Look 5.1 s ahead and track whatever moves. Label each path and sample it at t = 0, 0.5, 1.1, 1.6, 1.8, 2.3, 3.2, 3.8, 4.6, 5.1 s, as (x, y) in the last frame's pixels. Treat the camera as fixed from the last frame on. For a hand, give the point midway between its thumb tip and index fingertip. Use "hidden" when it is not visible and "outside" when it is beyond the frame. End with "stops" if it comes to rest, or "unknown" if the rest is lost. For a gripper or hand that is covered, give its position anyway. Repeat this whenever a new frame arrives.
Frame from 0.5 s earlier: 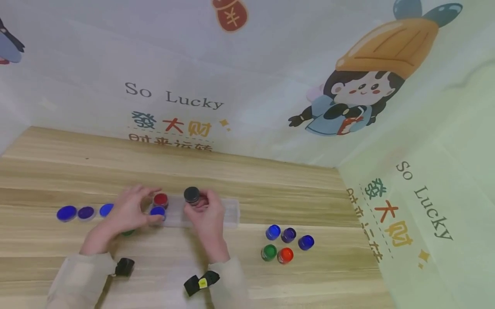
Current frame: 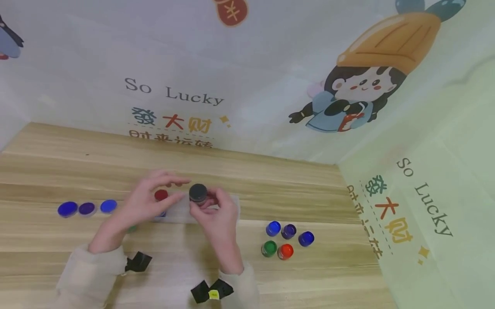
small black paint jar: (198, 197) (201, 203) (202, 203) (202, 205) (202, 205) (204, 206) (203, 207) (200, 208) stops
black jar lid: (198, 191) (200, 197) (202, 197) (201, 200) stops
left hand: (185, 187) (200, 195) (204, 197) (202, 199) (203, 198) (204, 197) (203, 198) (203, 202) stops
right hand: (195, 195) (197, 200) (199, 201) (198, 204) (198, 204) (199, 203) (199, 205) stops

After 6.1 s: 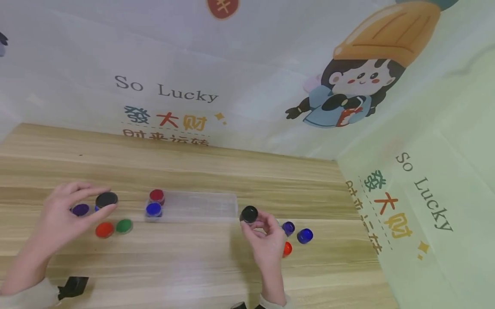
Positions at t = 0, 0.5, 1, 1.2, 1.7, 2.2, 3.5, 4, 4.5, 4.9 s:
small black paint jar: (248, 215) (301, 234) (301, 249) stops
black jar lid: (107, 200) (89, 222) (85, 228) stops
small blue paint jar: (154, 214) (154, 214) (154, 214) (154, 214) (154, 214) (154, 214) (154, 214) (155, 214) (157, 211) (175, 201)
blue jar lid: (153, 208) (153, 208) (153, 208) (153, 208) (153, 208) (153, 208) (153, 208) (154, 208) (155, 205) (174, 195)
left hand: (120, 198) (100, 217) (96, 222) (96, 223) (95, 222) (110, 207) (153, 201) (154, 201) (153, 200) (154, 195)
right hand: (242, 214) (289, 232) (290, 244) (289, 246) (290, 245) (268, 223) (158, 208) (157, 207) (158, 204) (173, 197)

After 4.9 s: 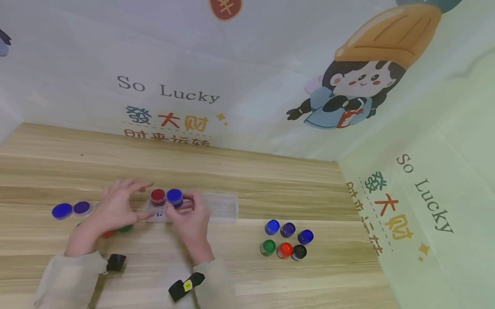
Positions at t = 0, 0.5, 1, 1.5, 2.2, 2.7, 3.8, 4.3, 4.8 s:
small blue paint jar: (176, 202) (206, 190) (215, 191) (213, 195) (210, 196) (206, 198) (204, 200) (192, 203) (191, 205)
blue jar lid: (175, 196) (205, 182) (215, 181) (213, 185) (210, 187) (206, 189) (204, 192) (190, 194) (191, 197)
left hand: (155, 195) (179, 183) (205, 181) (212, 186) (210, 188) (210, 190) (206, 193) (194, 194) (193, 189)
right hand: (174, 197) (201, 185) (209, 185) (207, 191) (205, 192) (204, 193) (200, 196) (190, 199) (189, 200)

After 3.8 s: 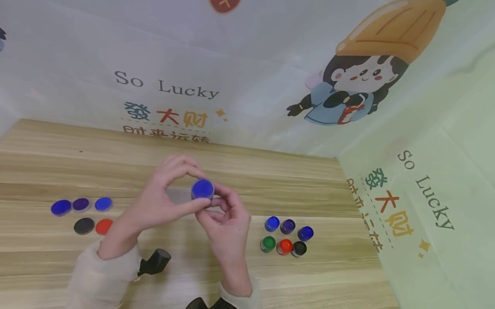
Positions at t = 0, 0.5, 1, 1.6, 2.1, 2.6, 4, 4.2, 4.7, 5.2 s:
small blue paint jar: (203, 197) (191, 200) (189, 202) (186, 202) (219, 198) (269, 208) (318, 252) (315, 254) stops
blue jar lid: (203, 189) (189, 192) (189, 194) (184, 193) (123, 177) (61, 204) (60, 227) stops
left hand: (205, 190) (193, 191) (192, 186) (187, 190) (132, 174) (72, 197) (68, 222) (67, 222) (67, 221) (92, 203)
right hand: (199, 193) (189, 197) (188, 197) (188, 199) (214, 196) (260, 205) (305, 245) (303, 247) (304, 246) (294, 227)

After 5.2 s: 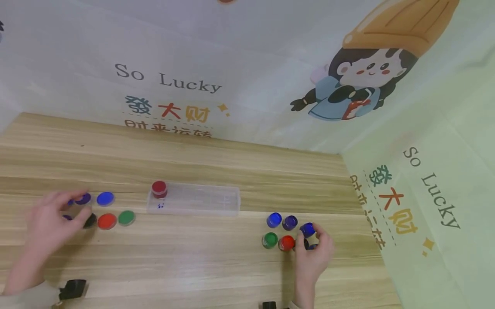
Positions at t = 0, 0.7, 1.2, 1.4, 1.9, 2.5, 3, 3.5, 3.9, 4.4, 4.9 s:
small dark red paint jar: (159, 192) (159, 192) (159, 192) (159, 192) (160, 192) (160, 193) (173, 190) (191, 186) (194, 192) (197, 195) (193, 198)
dark red jar lid: (159, 186) (159, 186) (159, 186) (159, 186) (159, 187) (159, 187) (172, 184) (190, 180) (194, 184) (196, 188) (192, 190)
left hand: (94, 198) (151, 196) (155, 195) (155, 193) (155, 194) (156, 193) (158, 191) (178, 180) (193, 183) (195, 188) (195, 187)
right hand: (296, 224) (197, 196) (174, 194) (171, 193) (162, 190) (162, 189) (173, 187) (187, 184) (190, 191) (193, 195) (190, 198)

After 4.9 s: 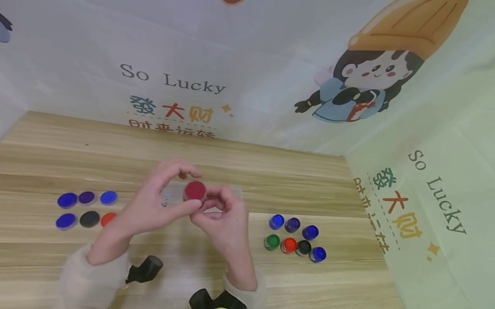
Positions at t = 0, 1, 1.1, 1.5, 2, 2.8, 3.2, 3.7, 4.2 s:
small dark red paint jar: (196, 198) (198, 199) (195, 200) (193, 200) (195, 200) (196, 200) (198, 199) (225, 203) (251, 240)
dark red jar lid: (195, 191) (196, 192) (193, 192) (192, 193) (194, 191) (196, 191) (190, 185) (150, 196) (123, 239)
left hand: (198, 188) (198, 192) (197, 193) (195, 194) (200, 189) (202, 192) (195, 186) (159, 195) (132, 236)
right hand: (194, 198) (195, 198) (193, 198) (192, 199) (194, 197) (194, 198) (195, 198) (219, 203) (242, 236)

